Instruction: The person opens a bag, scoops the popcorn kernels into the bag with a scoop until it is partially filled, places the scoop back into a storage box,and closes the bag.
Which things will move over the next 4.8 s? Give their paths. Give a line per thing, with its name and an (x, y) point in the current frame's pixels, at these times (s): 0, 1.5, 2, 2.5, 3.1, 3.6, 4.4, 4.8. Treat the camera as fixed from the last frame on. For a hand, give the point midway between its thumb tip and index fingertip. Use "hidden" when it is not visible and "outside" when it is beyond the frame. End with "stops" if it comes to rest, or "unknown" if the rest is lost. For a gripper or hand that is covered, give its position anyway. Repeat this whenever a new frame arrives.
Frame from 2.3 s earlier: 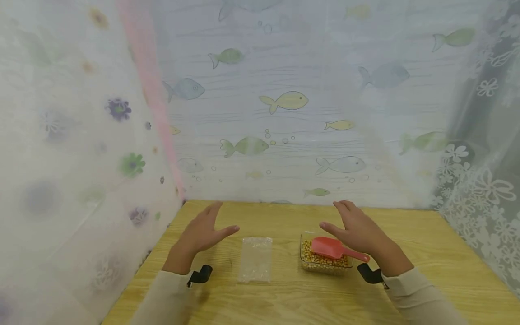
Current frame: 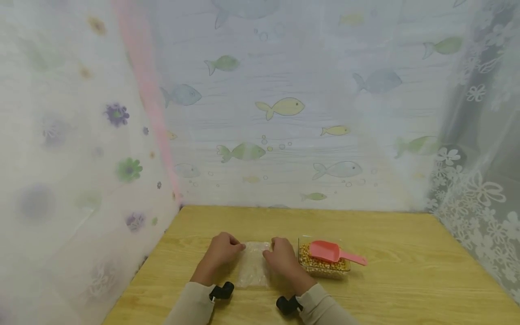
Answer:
clear plastic zip bag: (254, 265) (250, 266) (256, 267) (258, 262) (278, 278) (291, 282) (285, 279) (287, 274)
left hand: (241, 247) (238, 242) (242, 237) (251, 230) (266, 243) (285, 258) stops
right hand: (267, 251) (264, 240) (262, 237) (268, 243) (288, 252) (289, 256) (283, 261) (282, 258)

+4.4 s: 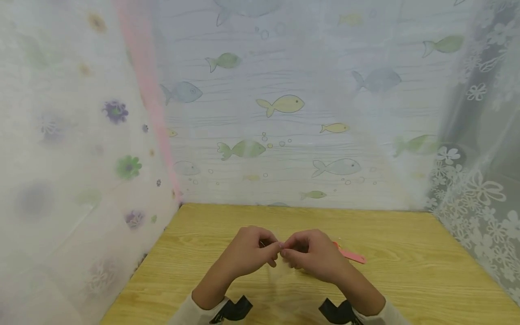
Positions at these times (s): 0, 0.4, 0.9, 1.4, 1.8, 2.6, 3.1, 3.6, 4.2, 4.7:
clear plastic zip bag: (279, 271) (281, 267) (282, 266) (281, 265) (280, 266) (279, 265) (280, 264) (278, 267) (289, 280) (290, 284)
left hand: (281, 249) (279, 248) (281, 247) (278, 248) (278, 245) (280, 243) (277, 242) (278, 245) (286, 257) (287, 260)
right hand: (278, 254) (277, 251) (277, 250) (279, 250) (280, 248) (281, 249) (281, 246) (279, 252) (284, 261) (288, 264)

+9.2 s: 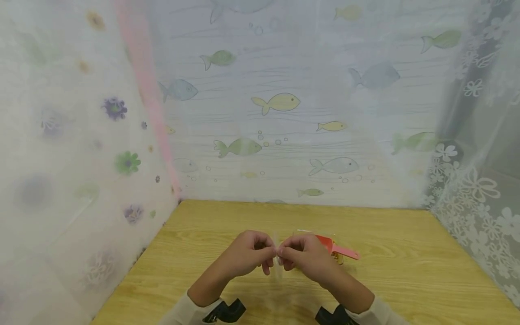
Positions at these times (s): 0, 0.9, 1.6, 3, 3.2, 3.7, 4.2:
clear plastic zip bag: (277, 269) (275, 269) (273, 272) (271, 256) (270, 255) stops
left hand: (274, 254) (267, 253) (256, 259) (276, 250) (275, 249) (276, 249) (275, 245)
right hand: (275, 253) (280, 252) (290, 259) (292, 247) (292, 246) (278, 247) (282, 244)

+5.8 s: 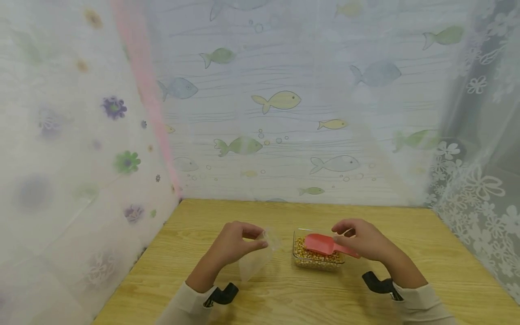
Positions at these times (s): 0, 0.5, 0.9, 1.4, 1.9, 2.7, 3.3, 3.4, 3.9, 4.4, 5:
pink plastic scoop: (325, 246) (326, 245) (327, 244) (336, 241) (344, 242) (336, 249) (326, 249) (323, 249) (321, 248) (325, 244) (323, 242)
left hand: (265, 238) (264, 239) (265, 240) (266, 241) (266, 242) (267, 243) (268, 244) (268, 244) (269, 246) (270, 246) (274, 245)
right hand: (329, 236) (341, 251) (341, 247) (349, 238) (355, 237) (348, 249) (339, 253) (337, 252) (335, 252) (339, 250) (340, 249)

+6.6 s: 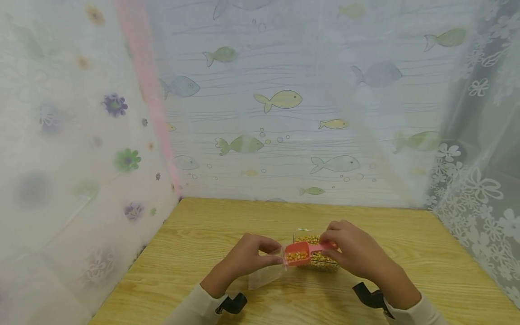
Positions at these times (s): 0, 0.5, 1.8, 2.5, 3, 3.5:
clear plastic zip bag: (269, 268) (269, 268) (266, 259) (266, 252) (268, 244) (267, 247)
pink plastic scoop: (304, 252) (301, 250) (309, 239) (332, 234) (336, 237) (328, 240)
left hand: (281, 254) (281, 255) (272, 242) (274, 233) stops
right hand: (318, 250) (315, 247) (323, 236) (344, 233) (349, 236) (342, 241)

